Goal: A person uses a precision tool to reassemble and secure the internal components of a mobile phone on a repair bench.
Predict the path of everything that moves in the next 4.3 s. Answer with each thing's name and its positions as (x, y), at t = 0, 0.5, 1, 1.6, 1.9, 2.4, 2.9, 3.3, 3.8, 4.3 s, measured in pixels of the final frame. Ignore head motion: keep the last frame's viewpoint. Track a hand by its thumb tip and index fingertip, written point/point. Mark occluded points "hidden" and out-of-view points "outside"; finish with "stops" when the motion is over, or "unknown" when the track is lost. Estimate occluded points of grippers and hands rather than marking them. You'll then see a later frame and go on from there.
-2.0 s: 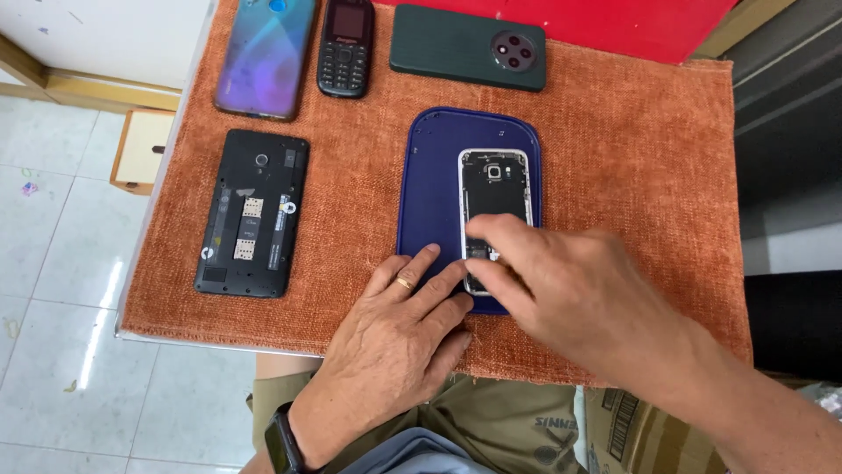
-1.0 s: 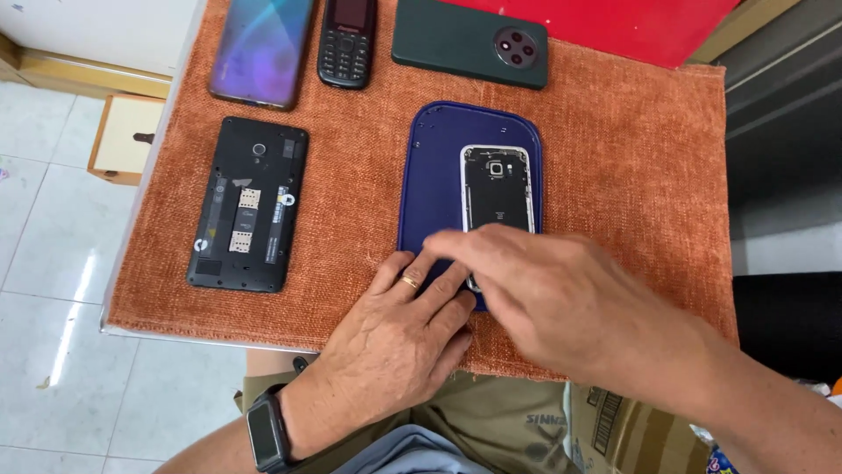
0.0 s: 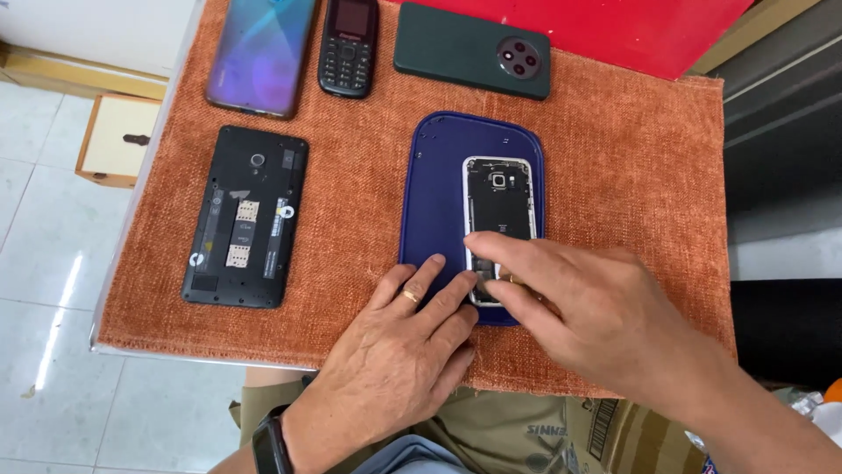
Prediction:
gold precision screwdriver: (518, 280) (624, 287) (623, 289) (619, 279) (624, 282) (611, 289) (609, 290) (608, 290) (620, 289) (585, 281)
right hand: (495, 285)/(475, 242) (592, 276)/(625, 228) (588, 290)/(609, 239) (587, 290)/(604, 226) (621, 279)/(646, 220) (607, 290)/(631, 236) (604, 292)/(630, 237) (606, 292)/(632, 240) (609, 295)/(638, 239) (562, 279)/(556, 234)

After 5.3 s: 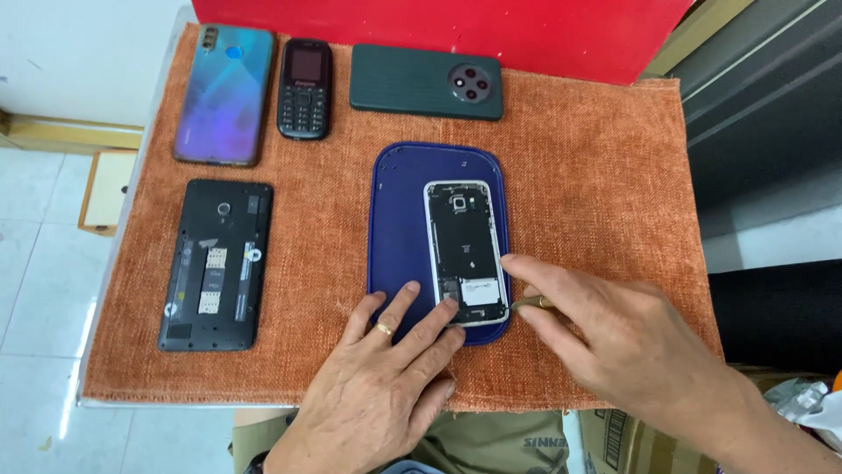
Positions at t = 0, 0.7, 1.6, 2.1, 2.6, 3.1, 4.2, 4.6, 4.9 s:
gold precision screwdriver: (537, 302) (559, 137) (553, 143) (555, 147) (561, 259) (540, 288) (534, 295) (497, 299) (506, 298)
left hand: (457, 382)/(463, 332) (452, 378)/(448, 346) (456, 370)/(447, 340) (457, 366)/(448, 339) (456, 363)/(450, 338) (455, 365)/(448, 336) (458, 364)/(450, 337) (461, 367)/(457, 329) (461, 373)/(456, 332)
right hand: (525, 321)/(504, 264) (555, 126)/(566, 86) (543, 135)/(553, 98) (546, 140)/(557, 101) (549, 248)/(559, 194) (522, 290)/(540, 244) (515, 304)/(525, 260) (501, 311)/(462, 268) (477, 302)/(466, 259)

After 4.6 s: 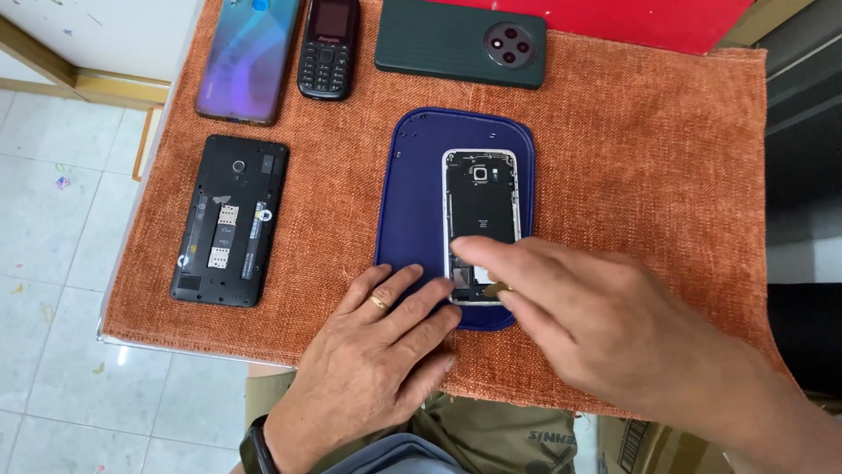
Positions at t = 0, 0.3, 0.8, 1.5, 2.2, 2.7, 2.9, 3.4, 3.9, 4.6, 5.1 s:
gold precision screwdriver: (500, 288) (510, 288) (485, 294) (556, 294) (558, 300) (550, 296) (500, 294) (491, 295) (481, 296) (480, 296) hidden
left hand: (458, 356)/(458, 315) (456, 362)/(457, 318) (458, 363)/(458, 319) (460, 363)/(481, 320) (472, 356)/(475, 323) (472, 355)/(472, 324) (472, 355)/(471, 324) (467, 358)/(467, 325) (465, 358)/(465, 324) (466, 357)/(463, 337) (464, 358)/(462, 338)
right hand: (505, 302)/(463, 250) (479, 289)/(469, 241) (492, 303)/(469, 258) (544, 304)/(567, 251) (542, 309)/(567, 260) (535, 308)/(546, 257) (514, 310)/(486, 259) (482, 289)/(471, 252) (483, 302)/(460, 252) (495, 294)/(445, 252) (475, 298)/(456, 260)

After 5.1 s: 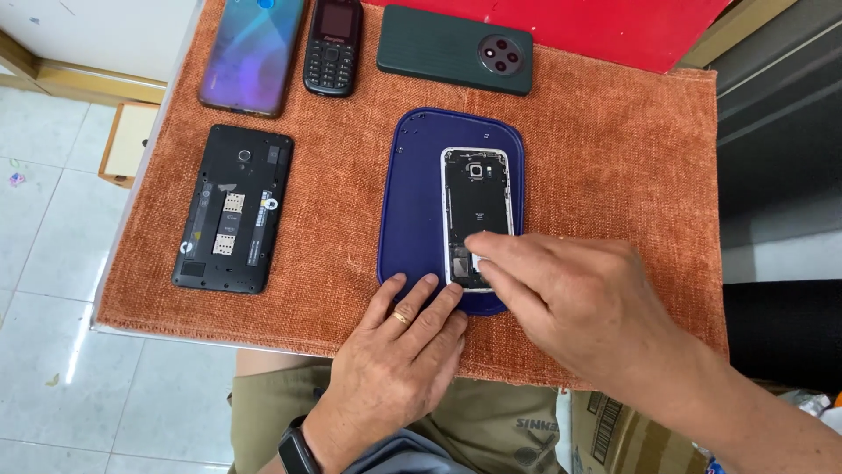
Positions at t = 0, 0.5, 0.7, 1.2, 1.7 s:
right hand: (483, 274)/(467, 238) (496, 284)/(462, 235) (503, 276)/(475, 234) (490, 279)/(471, 236) (483, 275)/(462, 234)

